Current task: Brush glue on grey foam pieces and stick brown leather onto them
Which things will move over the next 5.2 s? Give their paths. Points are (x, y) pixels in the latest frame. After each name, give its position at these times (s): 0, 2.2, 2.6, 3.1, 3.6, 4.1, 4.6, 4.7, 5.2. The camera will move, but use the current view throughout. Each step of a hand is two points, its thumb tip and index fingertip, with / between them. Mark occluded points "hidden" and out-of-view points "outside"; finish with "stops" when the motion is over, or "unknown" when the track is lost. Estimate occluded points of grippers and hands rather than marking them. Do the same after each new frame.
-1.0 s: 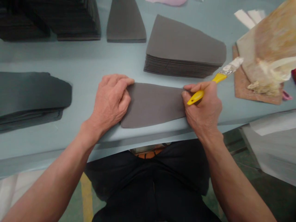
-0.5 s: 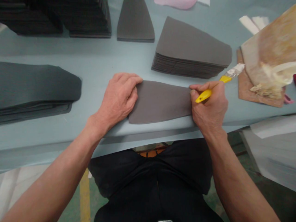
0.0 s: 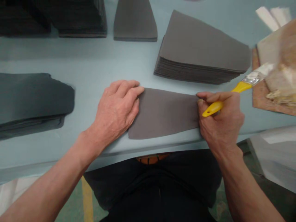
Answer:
yellow-handled glue brush: (238, 89) (292, 128) (141, 117) (155, 127) (185, 131) (271, 105) (243, 107) stops
dark leather piece: (30, 96) (81, 115) (93, 122) (112, 126) (110, 127) (170, 111) (168, 114) stops
left hand: (137, 102)/(141, 91) (50, 138)/(50, 128) (106, 146)/(109, 141) (84, 119)/(77, 109) (80, 120)/(72, 116) (136, 113)/(121, 120) (138, 118)/(125, 129) (139, 119)/(125, 129) (139, 118)/(127, 126)
right hand: (200, 103)/(206, 103) (190, 134)/(210, 142) (111, 132)/(121, 137) (126, 138)/(134, 147) (152, 141)/(158, 155) (218, 109)/(232, 113) (207, 111)/(219, 113) stops

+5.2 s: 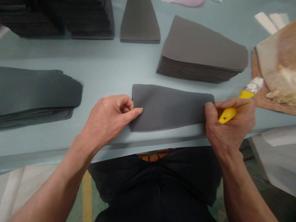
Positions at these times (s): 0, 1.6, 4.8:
dark leather piece: (170, 108) (166, 108) (157, 115)
left hand: (142, 110)/(131, 117) (142, 109)/(131, 115) (132, 105)/(120, 105)
right hand: (206, 105)/(220, 107) (203, 108)/(217, 109) (205, 103)/(213, 105)

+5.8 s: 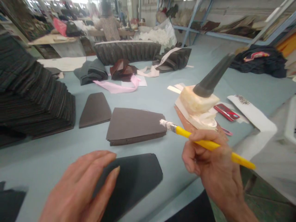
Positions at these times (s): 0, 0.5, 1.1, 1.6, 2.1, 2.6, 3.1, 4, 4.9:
yellow-handled glue brush: (203, 143) (154, 95) (124, 89) (121, 87) (119, 87) (126, 87) (137, 88) (131, 90) (122, 89)
right hand: (211, 143)/(187, 144) (159, 78)/(151, 95) (118, 73)/(122, 91) (113, 73)/(119, 90) (108, 77)/(117, 93) (112, 80)/(122, 94) (123, 87)/(132, 95) (127, 75)/(131, 91) (114, 77)/(119, 91)

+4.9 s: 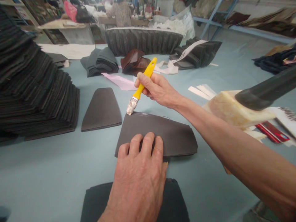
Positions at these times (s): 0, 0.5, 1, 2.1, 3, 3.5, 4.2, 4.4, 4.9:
yellow-handled glue brush: (142, 87) (144, 85) (158, 85) (196, 92) (230, 98) (170, 82) (152, 79) (144, 82) (145, 83)
right hand: (135, 69)/(135, 89) (136, 70)/(137, 90) (143, 74)/(149, 93) (186, 87)/(185, 103) (220, 94)/(217, 109) (169, 66)/(154, 89) (134, 71)/(139, 91) (130, 73)/(134, 90) (131, 77)/(137, 92)

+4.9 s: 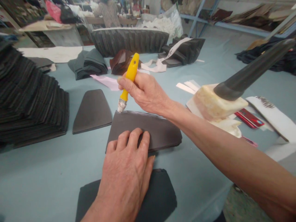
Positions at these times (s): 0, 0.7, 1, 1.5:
yellow-handled glue brush: (128, 83) (158, 84) (162, 88) hidden
right hand: (113, 78)/(123, 92) (141, 81)/(150, 94) (148, 84)/(154, 97) unknown

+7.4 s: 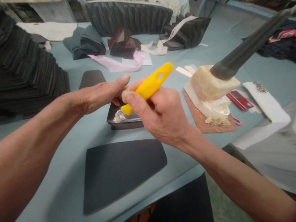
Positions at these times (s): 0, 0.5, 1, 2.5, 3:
yellow-handled glue brush: (142, 93) (169, 99) (242, 97) (244, 99) hidden
grey foam piece: (132, 112) (132, 112) (132, 112) (143, 94) hidden
right hand: (121, 93)/(127, 103) (153, 98)/(155, 107) (231, 90)/(210, 101) (194, 113)/(210, 110) unknown

